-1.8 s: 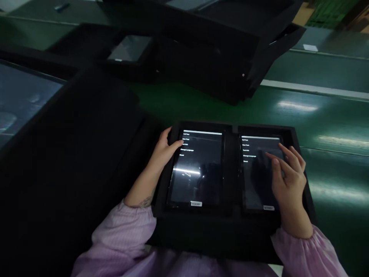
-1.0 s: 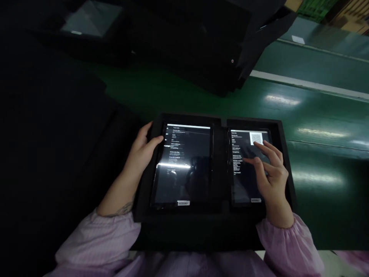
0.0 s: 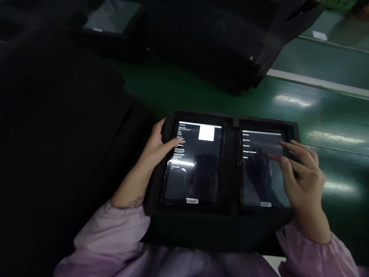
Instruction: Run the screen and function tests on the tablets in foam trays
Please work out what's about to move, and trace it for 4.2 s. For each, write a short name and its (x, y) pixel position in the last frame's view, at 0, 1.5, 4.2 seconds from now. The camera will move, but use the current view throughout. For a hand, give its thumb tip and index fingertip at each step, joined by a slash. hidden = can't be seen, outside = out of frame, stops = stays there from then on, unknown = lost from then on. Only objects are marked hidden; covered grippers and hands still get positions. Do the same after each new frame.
black foam tray with two tablets: outside outside (228, 194)
right hand: (280, 157)/(266, 154) (269, 155)/(258, 153) (362, 196)/(330, 176)

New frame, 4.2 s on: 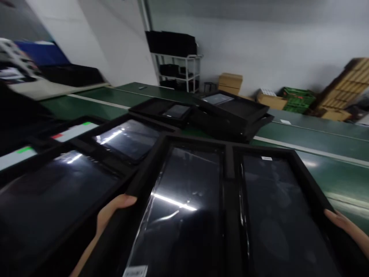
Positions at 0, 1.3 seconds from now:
black foam tray with two tablets: (231, 215) (221, 199)
black tablet with barcode label: (182, 212) (203, 186)
left hand: (149, 185)/(156, 181) (226, 166)/(222, 158)
right hand: (319, 212)/(305, 205) (264, 182)/(269, 176)

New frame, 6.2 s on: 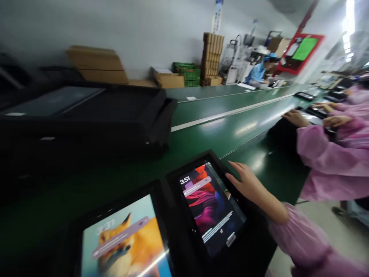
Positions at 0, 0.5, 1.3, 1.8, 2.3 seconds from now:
black foam tray with two tablets: (170, 227) (190, 229) (189, 225) (188, 227) (189, 221)
black tablet with barcode label: (124, 246) (139, 271) (141, 264) (138, 266) (138, 263)
right hand: (223, 174)/(218, 168) (238, 184)/(235, 179) (230, 179)/(229, 168) (235, 200)/(227, 201) (237, 209)/(225, 203)

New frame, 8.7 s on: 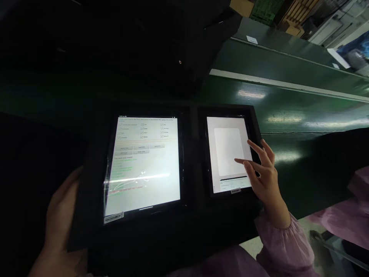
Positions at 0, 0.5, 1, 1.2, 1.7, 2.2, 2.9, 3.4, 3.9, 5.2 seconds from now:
black tablet with barcode label: (144, 165) (144, 165) (144, 165) (144, 165) (144, 165) (126, 171) (144, 170) (119, 177) (124, 177) outside
right hand: (243, 163)/(234, 159) (245, 160)/(235, 155) (245, 165)/(235, 162) (250, 164)/(237, 161) (177, 174)/(178, 160) (160, 161)/(169, 148) (173, 161)/(182, 143) (142, 144)/(171, 101) (143, 126)/(154, 102) (138, 14)/(141, 3)

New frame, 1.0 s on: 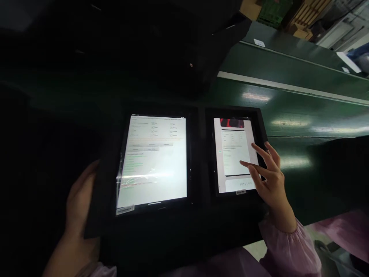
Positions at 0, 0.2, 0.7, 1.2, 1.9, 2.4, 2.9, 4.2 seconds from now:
black tablet with barcode label: (155, 162) (155, 162) (155, 162) (141, 165) (155, 166) (136, 170) (139, 170) outside
left hand: (103, 170)/(104, 162) (104, 168)/(109, 161) (99, 169)/(119, 161) (104, 167)/(117, 160) (104, 166)/(115, 160) (107, 166)/(118, 159) (109, 167)/(119, 159) unknown
right hand: (252, 166)/(241, 163) (257, 165)/(244, 162) (186, 171)/(186, 158) (173, 157)/(180, 145) (183, 159)/(190, 142) (159, 140)/(184, 102) (159, 124)/(168, 101) (158, 21)/(161, 10)

